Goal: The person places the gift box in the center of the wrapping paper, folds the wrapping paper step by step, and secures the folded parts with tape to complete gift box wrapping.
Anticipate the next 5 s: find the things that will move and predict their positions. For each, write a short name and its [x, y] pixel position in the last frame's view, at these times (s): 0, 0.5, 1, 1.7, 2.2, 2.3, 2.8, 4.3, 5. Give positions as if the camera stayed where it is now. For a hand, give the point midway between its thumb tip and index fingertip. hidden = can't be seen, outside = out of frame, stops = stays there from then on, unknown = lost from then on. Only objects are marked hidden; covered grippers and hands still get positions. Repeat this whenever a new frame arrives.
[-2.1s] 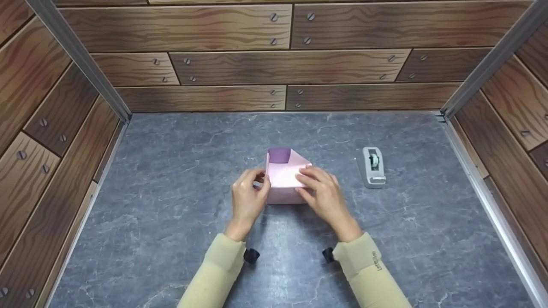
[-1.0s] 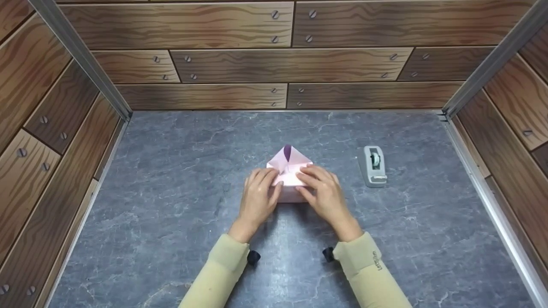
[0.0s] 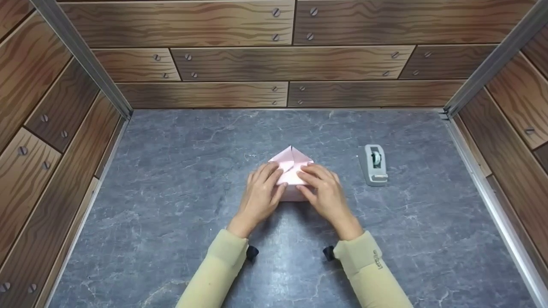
left hand: [292, 180] [281, 171] [286, 177] [297, 180] [297, 180] [297, 181] [289, 186] [280, 162] [290, 163]

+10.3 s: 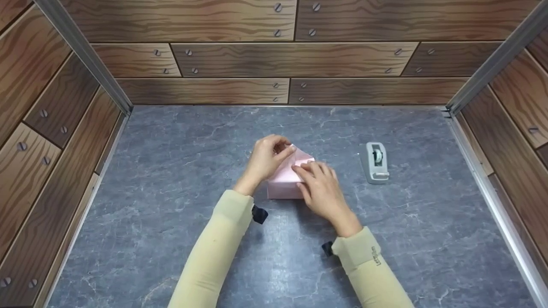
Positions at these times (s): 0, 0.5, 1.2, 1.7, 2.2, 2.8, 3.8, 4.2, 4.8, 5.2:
left hand: [300, 152] [300, 152] [299, 157] [292, 158] [293, 172] [288, 177] stops
right hand: [303, 178] [302, 179] [302, 178] [306, 180] [307, 181] stops

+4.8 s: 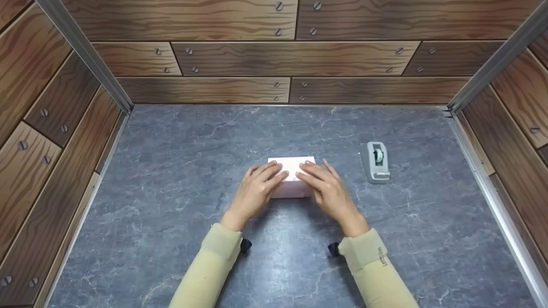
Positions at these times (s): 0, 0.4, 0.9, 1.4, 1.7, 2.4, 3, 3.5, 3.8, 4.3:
right hand: [311, 183] [311, 182] [310, 182] [307, 185] [308, 187] [366, 169] [392, 170] stops

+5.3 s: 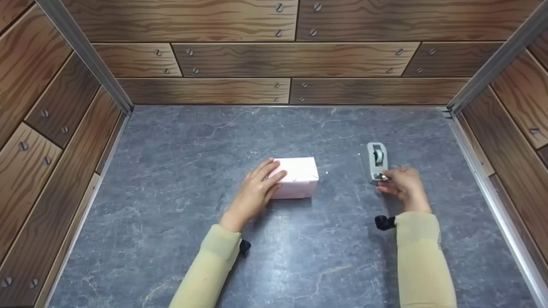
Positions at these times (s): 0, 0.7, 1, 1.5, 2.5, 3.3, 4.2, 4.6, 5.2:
piece of clear tape: [381, 175] [383, 180] [383, 180] [384, 181] [368, 186] [304, 185] [295, 183] stops
right hand: [388, 177] [390, 188] [389, 189] [391, 186] [373, 191] [310, 190] [302, 185] stops

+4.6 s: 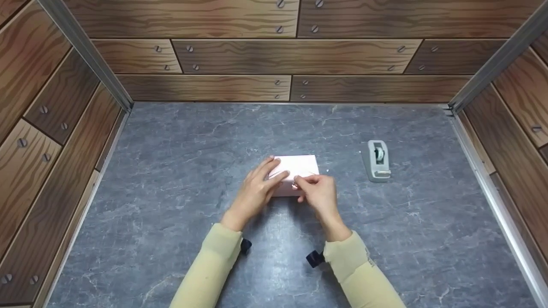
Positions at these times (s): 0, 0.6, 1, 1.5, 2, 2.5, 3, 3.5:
left hand: [293, 182] [294, 182] [294, 184] [292, 184] [286, 179] [277, 182] [279, 182] unknown
right hand: [303, 183] [303, 184] [302, 186] [304, 189] [318, 193] [322, 181] [323, 180] unknown

